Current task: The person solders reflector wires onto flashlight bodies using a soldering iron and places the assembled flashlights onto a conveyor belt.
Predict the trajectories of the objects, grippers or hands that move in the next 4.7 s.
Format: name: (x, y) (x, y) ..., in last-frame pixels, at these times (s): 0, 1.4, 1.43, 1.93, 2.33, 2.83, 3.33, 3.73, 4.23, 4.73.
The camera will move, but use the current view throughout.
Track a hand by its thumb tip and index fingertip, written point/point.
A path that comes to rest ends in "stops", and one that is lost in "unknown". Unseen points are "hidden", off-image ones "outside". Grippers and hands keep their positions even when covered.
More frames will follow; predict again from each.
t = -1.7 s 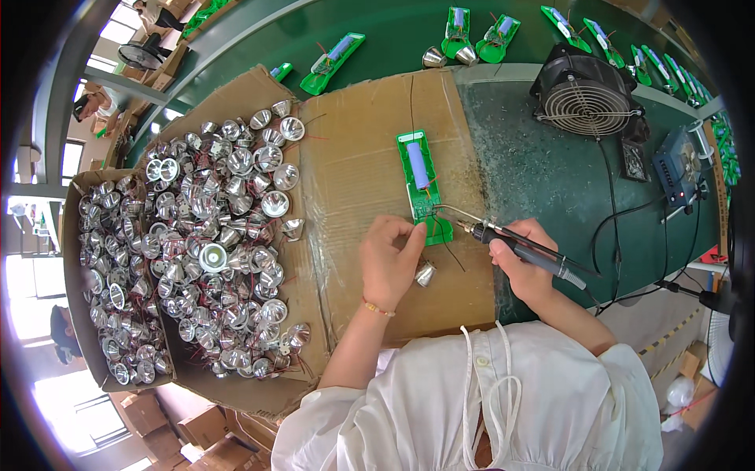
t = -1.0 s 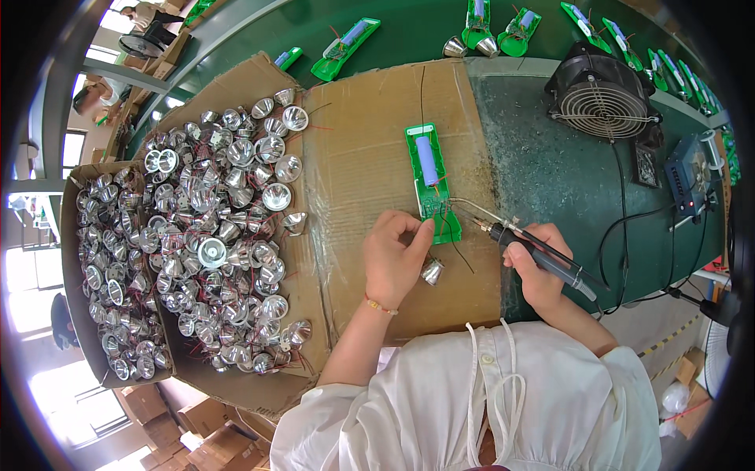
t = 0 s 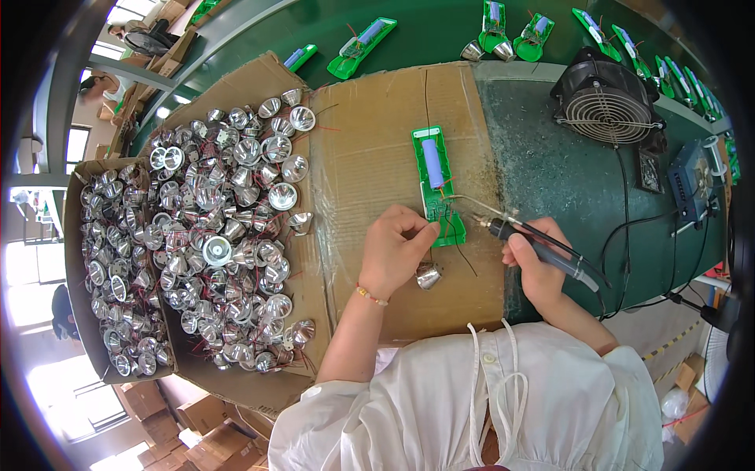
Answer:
soldering iron: (538, 247) (562, 256) (563, 256) (566, 253) (558, 251) (517, 256) (514, 256) (530, 259) (531, 263) (518, 257)
green flashlight body: (361, 47) (411, 129) (419, 151) (417, 201) stops
silver reflector with wires: (428, 276) (470, 55) stops
silver reflector with wires: hidden (310, 113) (310, 113) (353, 197) (394, 275) hidden hidden hidden hidden hidden
left hand: (434, 226)/(427, 231) (393, 134)/(358, 112) (390, 143)/(356, 124) (316, 115)/(314, 114) (395, 228)/(395, 231) (409, 228)/(402, 234) (410, 226)/(403, 233) (409, 226)/(401, 229) (420, 241)/(414, 241) (416, 234)/(411, 236)
right hand: (511, 236)/(517, 233) (539, 243)/(546, 240) (539, 242)/(547, 240) (540, 234)/(546, 233) (534, 243)/(541, 233) (484, 251)/(493, 243) (485, 247)/(495, 242) (503, 248)/(509, 242) (501, 254)/(509, 246) (486, 251)/(496, 247)

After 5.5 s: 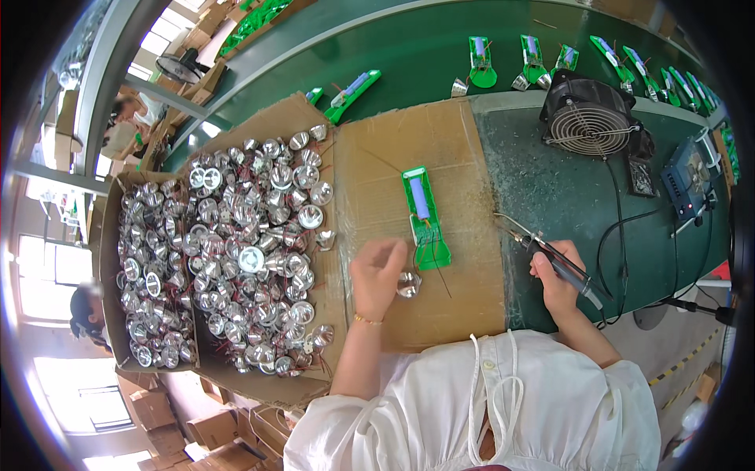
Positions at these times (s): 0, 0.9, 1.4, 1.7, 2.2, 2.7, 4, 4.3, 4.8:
soldering iron: (558, 264) (547, 267) (553, 257) (557, 258) (556, 248) (563, 238) (546, 251) (549, 249) (540, 240)
green flashlight body: (352, 95) (377, 96) (439, 230) stops
silver reflector with wires: hidden hidden hidden hidden hidden (361, 216) (372, 275) (405, 272) (404, 278)
silver reflector with wires: hidden hidden hidden (343, 227) (353, 206) stops
left hand: (410, 248)/(409, 250) (372, 121)/(361, 98) (387, 218)/(341, 192) (366, 242)/(353, 226) (368, 238)/(337, 229) (370, 232)/(364, 232) (358, 257)/(353, 254) (397, 255)/(391, 253) (409, 259)/(405, 252)
right hand: (537, 252)/(542, 249) (524, 260)/(533, 254) (534, 249)/(538, 247) (533, 242)/(536, 242) (532, 238)/(537, 237) (540, 223)/(543, 225) (520, 239)/(526, 236) (525, 236)/(529, 234) (518, 230)/(520, 229)

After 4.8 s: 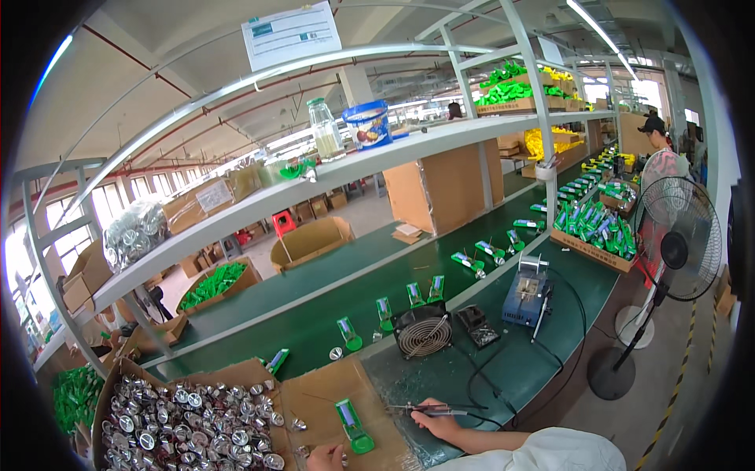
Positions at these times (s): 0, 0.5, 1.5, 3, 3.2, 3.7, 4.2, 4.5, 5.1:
soldering iron: (434, 411) (438, 415) (421, 429) (424, 429) (426, 426) (452, 409) (447, 418) (449, 413) (446, 407)
green flashlight body: (353, 426) (353, 426) (353, 426) (353, 426) (353, 426) (348, 403) (333, 338) stops
green flashlight body: (277, 360) (277, 360) (277, 360) (277, 360) (277, 360) (277, 360) (297, 353) (319, 380) (346, 423)
silver reflector with wires: (343, 460) hidden hidden (346, 441) (347, 441) (351, 427) (330, 356) stops
left hand: (342, 446)/(339, 445) (344, 451)/(341, 453) (356, 442)/(354, 446) (363, 443)/(359, 446) (363, 444)/(359, 446) (356, 428)/(353, 432) (292, 370)/(286, 371) (329, 404)/(325, 411) (297, 410)/(289, 419)
right hand: (413, 412)/(417, 412) (413, 415)/(417, 415) (398, 433)/(405, 430) (404, 433)/(410, 430) (405, 429)/(411, 427) (428, 411)/(433, 408) (426, 419)/(432, 416) (426, 414)/(432, 411) (424, 407)/(429, 406)

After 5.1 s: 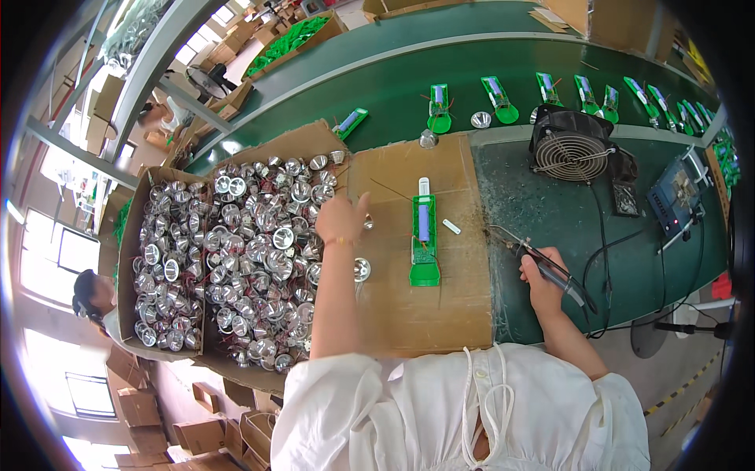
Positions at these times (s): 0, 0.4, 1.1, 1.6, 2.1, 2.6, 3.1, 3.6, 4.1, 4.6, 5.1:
soldering iron: (549, 270) (548, 273) (501, 287) (510, 288) (506, 286) (515, 290) (506, 293) (502, 288) (502, 287) (501, 285) (547, 281)
silver reflector with wires: (367, 221) (399, 272) hidden hidden hidden (397, 283) hidden hidden hidden hidden hidden
left hand: (363, 198)/(350, 209) (390, 245)/(391, 245) (423, 269)/(417, 270) (422, 269)/(417, 270) (422, 268)/(418, 270) (420, 274)/(414, 270) (415, 265)/(410, 268) stops
right hand: (525, 255)/(530, 253) (523, 257)/(529, 255) (472, 280)/(482, 278) (485, 279)/(491, 277) (480, 277)/(487, 275) (487, 280)/(494, 279) (479, 283)/(486, 282) (475, 281)/(482, 279) (474, 280)/(482, 276) (473, 278)/(481, 277) (523, 266)/(527, 264)

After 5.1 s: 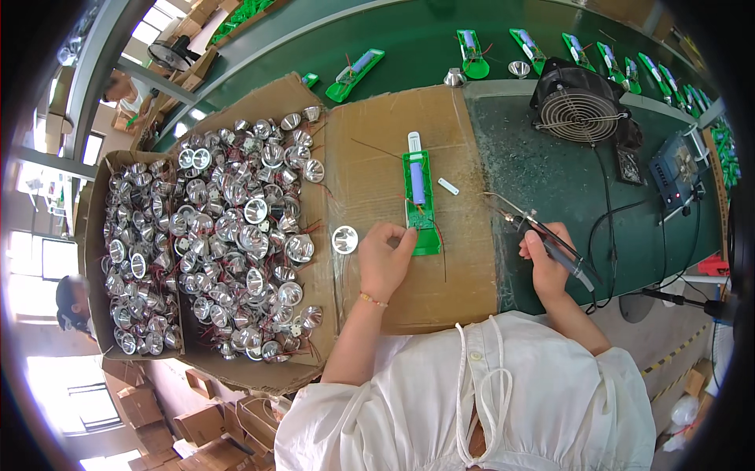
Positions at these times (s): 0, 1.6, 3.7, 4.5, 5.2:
small white plastic strip: (448, 186) (367, 130) (375, 152) hidden hidden
left hand: (411, 228)/(403, 232) (364, 127)/(359, 129) (368, 155)/(360, 149) (403, 145)/(395, 146) (408, 154)/(398, 155)

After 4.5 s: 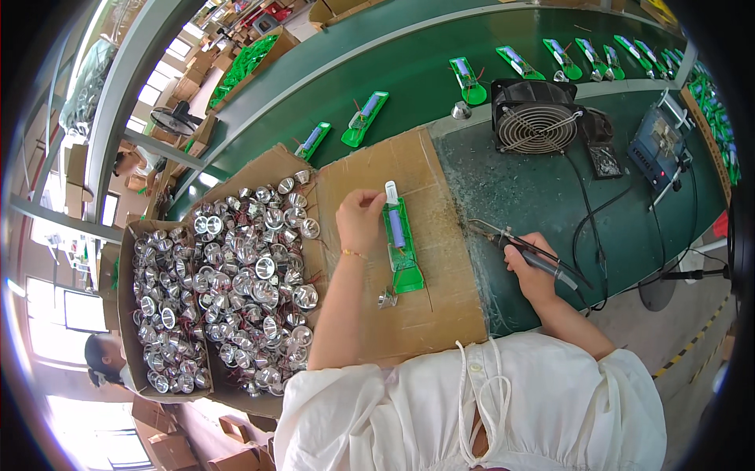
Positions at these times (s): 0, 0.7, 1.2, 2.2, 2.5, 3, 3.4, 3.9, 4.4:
soldering iron: (538, 259) (539, 260) (536, 257) (537, 255) (538, 259) (535, 269) (533, 279) (531, 266) (532, 251)
green flashlight body: (401, 245) (403, 245) (406, 246) (416, 256) (422, 233) (421, 148) (422, 90) (434, 91) (434, 91)
green flashlight body: (365, 119) (365, 119) (365, 119) (365, 119) (365, 119) (365, 119) (365, 119) (394, 89) (408, 260)
silver reflector with wires: (387, 299) (387, 299) (387, 299) (408, 308) (422, 288) (399, 200) (404, 165) (411, 119) (411, 119)
left hand: (381, 194)/(376, 196) (390, 200)/(382, 203) (396, 204)/(383, 205) (388, 209)/(394, 208) (384, 195)/(396, 198) (437, 134)/(424, 132) (428, 72)/(410, 65) (398, 126)/(388, 106) (413, 259)/(402, 228)
right hand: (508, 246)/(514, 246) (508, 245)/(514, 245) (507, 244)/(513, 242) (507, 242)/(513, 242) (510, 245)/(515, 244) (509, 258)/(517, 256) (502, 267)/(515, 260) (504, 256)/(512, 254) (502, 237)/(508, 237)

